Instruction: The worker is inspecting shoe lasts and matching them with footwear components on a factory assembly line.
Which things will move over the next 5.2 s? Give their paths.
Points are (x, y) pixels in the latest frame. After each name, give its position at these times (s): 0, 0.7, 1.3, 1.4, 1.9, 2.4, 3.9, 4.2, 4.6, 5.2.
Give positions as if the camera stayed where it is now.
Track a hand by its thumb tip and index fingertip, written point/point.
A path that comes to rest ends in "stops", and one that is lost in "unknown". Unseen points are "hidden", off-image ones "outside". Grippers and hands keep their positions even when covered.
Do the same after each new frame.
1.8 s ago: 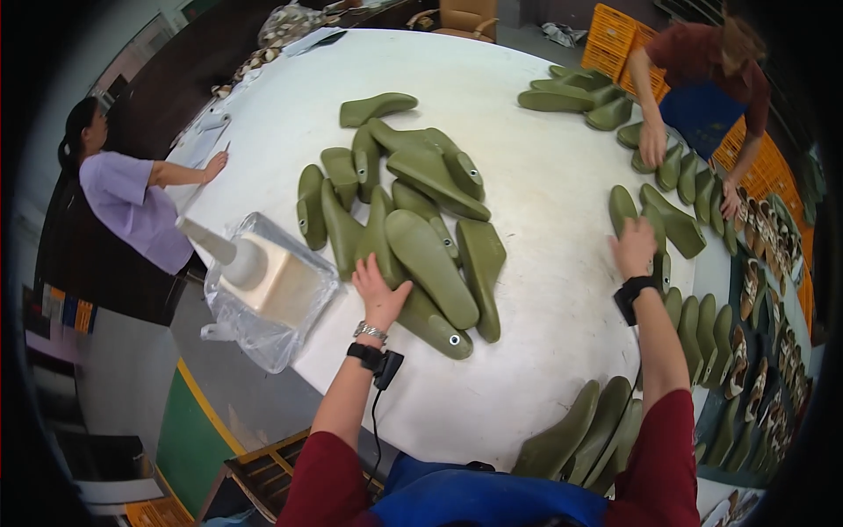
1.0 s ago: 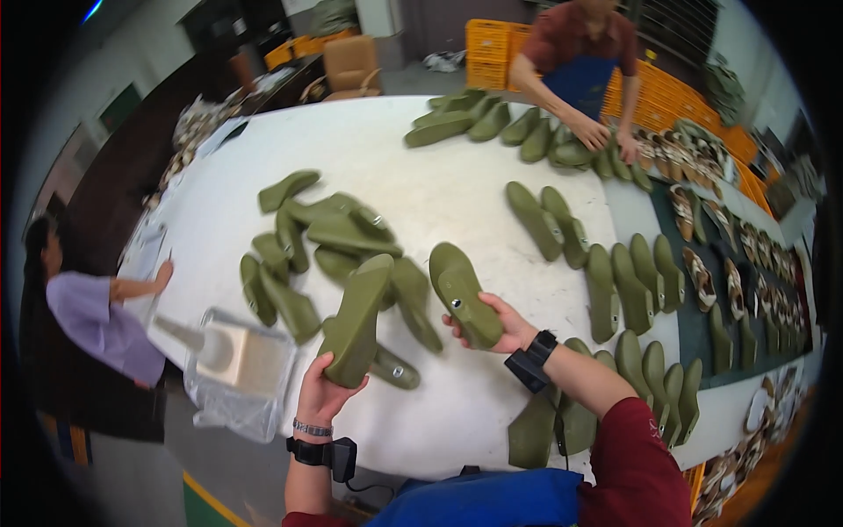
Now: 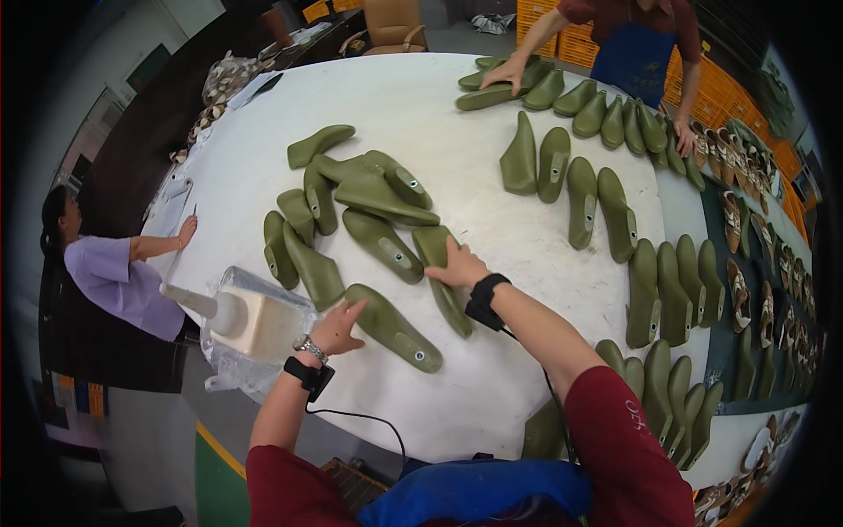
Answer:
green shoe last: (393, 327) (424, 349) (492, 239) (514, 199) (563, 171) (563, 171) hidden hidden hidden hidden
green shoe last: (444, 277) (553, 290) (592, 290) (592, 290) (592, 290) (592, 290) (592, 290) hidden hidden hidden
green shoe last: (348, 170) (348, 170) (348, 170) (348, 170) (348, 170) (348, 170) (345, 169) (435, 144) (563, 149) hidden
green shoe last: (399, 178) (399, 178) (399, 178) (399, 178) (399, 178) (399, 178) (395, 179) (474, 164) (535, 177) (521, 160)
green shoe last: (320, 196) (320, 196) (320, 196) (320, 196) (320, 196) (320, 196) (320, 196) (320, 196) (320, 196) (355, 170)
green shoe last: (296, 215) (296, 215) (296, 215) (296, 215) (296, 215) (296, 215) (296, 215) (296, 215) (296, 215) (317, 184)
left hand: (368, 338)/(367, 300) (432, 381)/(420, 344) (475, 260)/(478, 240) (501, 213)/(504, 197) (518, 197)/(516, 181) (395, 266)/(369, 241) (367, 178)/(335, 182) (451, 166)/(424, 155) (390, 168)/(366, 142) (345, 179)/(321, 161)
right hand: (425, 276)/(450, 237) (569, 307)/(587, 253) (605, 400)/(610, 377) (606, 404)/(609, 383) (602, 396)/(605, 376) (469, 257)/(467, 241) (411, 197)/(428, 189) (489, 184)/(508, 177) (541, 195)/(545, 173) (479, 217)/(479, 204)

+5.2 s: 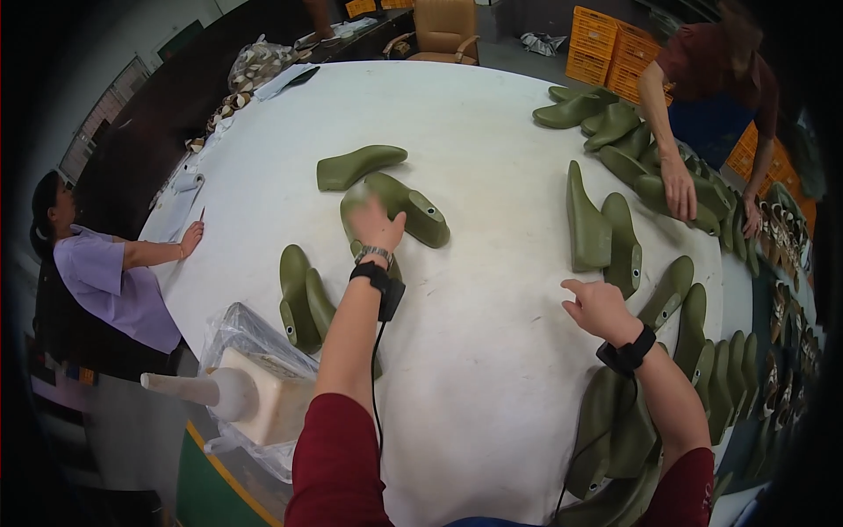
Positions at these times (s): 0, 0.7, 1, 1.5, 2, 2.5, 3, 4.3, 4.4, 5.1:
green shoe last: (410, 209) (426, 206) (562, 198) (562, 198) (562, 198) (562, 198) (562, 198) hidden hidden hidden
green shoe last: (361, 227) (372, 247) (478, 296) (553, 345) (561, 345) (555, 345) (555, 334) (543, 458) (540, 463) (645, 487)
green shoe last: (296, 298) (296, 298) (296, 298) (291, 281) (470, 260) (549, 196) (549, 196) hidden hidden hidden
green shoe last: (358, 166) (358, 166) (358, 166) (358, 166) (358, 166) (358, 166) (353, 177) (481, 436) (477, 435) (592, 428)
left hand: (393, 217)/(365, 189) (385, 246)/(370, 227) (490, 299)/(463, 268) (328, 286)/(296, 279) (445, 296)/(440, 259) (416, 166)/(416, 139) (372, 184)/(364, 165) (517, 468)/(462, 444) (516, 470)/(461, 445) (626, 497)/(631, 449)
right hand: (563, 305)/(563, 286) (450, 221)/(463, 206) (529, 261)/(532, 229) (546, 352)/(567, 298) (567, 383)/(569, 337) (562, 399)/(567, 354) (555, 399)/(558, 355) (555, 481)/(567, 445) (553, 486)/(566, 449) (661, 517)/(688, 493)

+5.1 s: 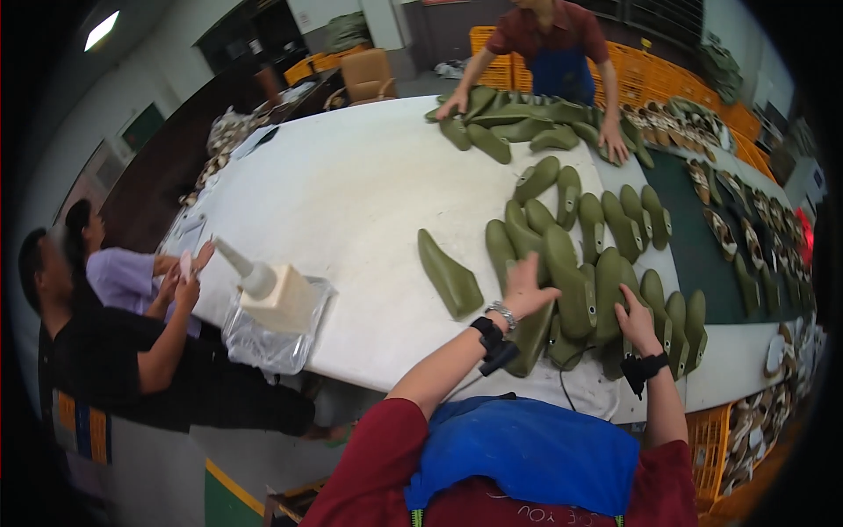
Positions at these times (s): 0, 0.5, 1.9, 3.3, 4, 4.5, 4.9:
green shoe last: (449, 274) (444, 277) (745, 383) (715, 268) stops
brown and white sneaker upper: hidden hidden hidden (773, 357) (789, 355) (784, 326) (777, 323)
left hand: (555, 291)/(531, 252) (454, 273)/(422, 267) (700, 358)/(707, 329) (757, 363)/(763, 343) (773, 354)/(767, 333) (773, 324)/(775, 315) (766, 318)/(772, 308)
right hand: (616, 314)/(625, 283) (613, 369)/(630, 346) (757, 391)/(750, 383) (763, 366)/(772, 357) (783, 365)/(790, 350) (782, 337)/(787, 323) (774, 331)/(780, 311)

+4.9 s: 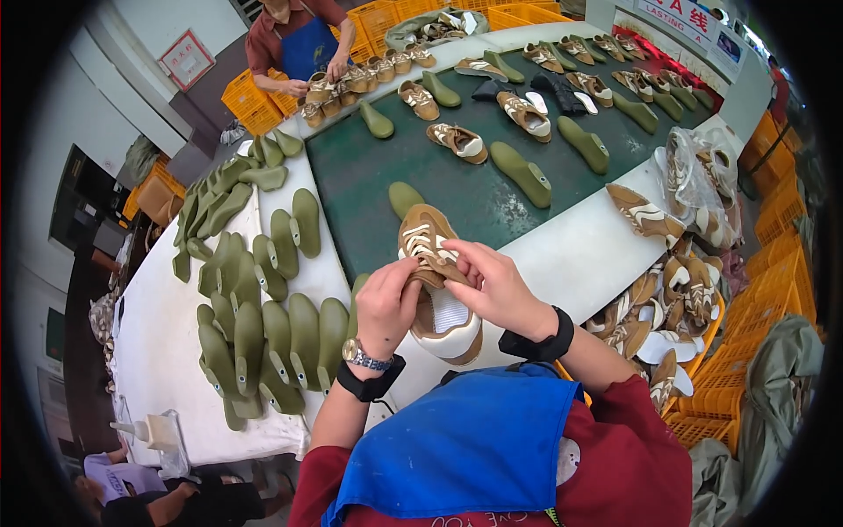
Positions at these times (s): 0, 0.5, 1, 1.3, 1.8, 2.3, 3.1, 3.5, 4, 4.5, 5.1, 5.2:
green shoe last: (406, 203) (406, 203) (406, 203) (413, 209) (439, 193) (453, 188) stops
green shoe last: (358, 306) (358, 306) (358, 306) (358, 306) (358, 306) (358, 306) (365, 315) (364, 256) (379, 240) stops
brown and white sneaker upper: (437, 281) (396, 258) (383, 195) (414, 178) stops
brown and white sneaker upper: hidden hidden hidden hidden hidden hidden hidden hidden hidden hidden (574, 216) (514, 237)
left hand: (415, 281)/(414, 262) (374, 284)/(360, 259) (377, 351)/(360, 331) (371, 351)/(355, 333) (371, 350)/(355, 333) (372, 352)/(356, 334) (372, 348)/(357, 326) (376, 264)/(370, 251) (343, 333)/(327, 309) (345, 359)/(328, 342) (356, 360)/(335, 341) (401, 344)/(378, 315)
right hand: (455, 286)/(446, 249) (415, 308)/(410, 288) (398, 228)/(386, 214) (425, 232)/(417, 210) (453, 210)/(451, 191) (342, 245)/(333, 238) (423, 236)/(417, 224) (516, 318)/(511, 304) (536, 316)/(531, 305) (656, 300)/(656, 290) (584, 233)/(594, 210) (537, 261)/(543, 230)

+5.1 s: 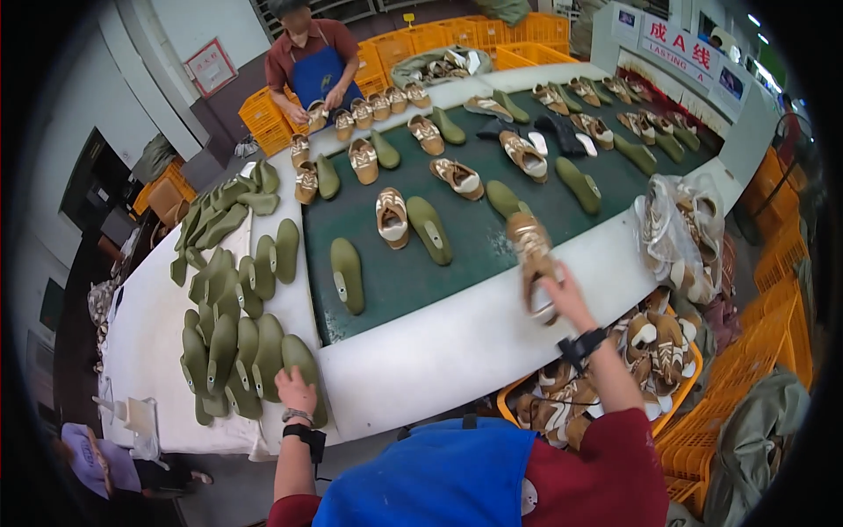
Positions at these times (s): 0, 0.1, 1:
brown and white sneaker upper: (533, 266) (462, 286) (334, 320)
left hand: (313, 383)/(296, 364) (349, 374)/(329, 347) (328, 344)/(320, 327)
right hand: (540, 284)/(556, 261) (482, 312)/(494, 281) (368, 341)/(351, 324)

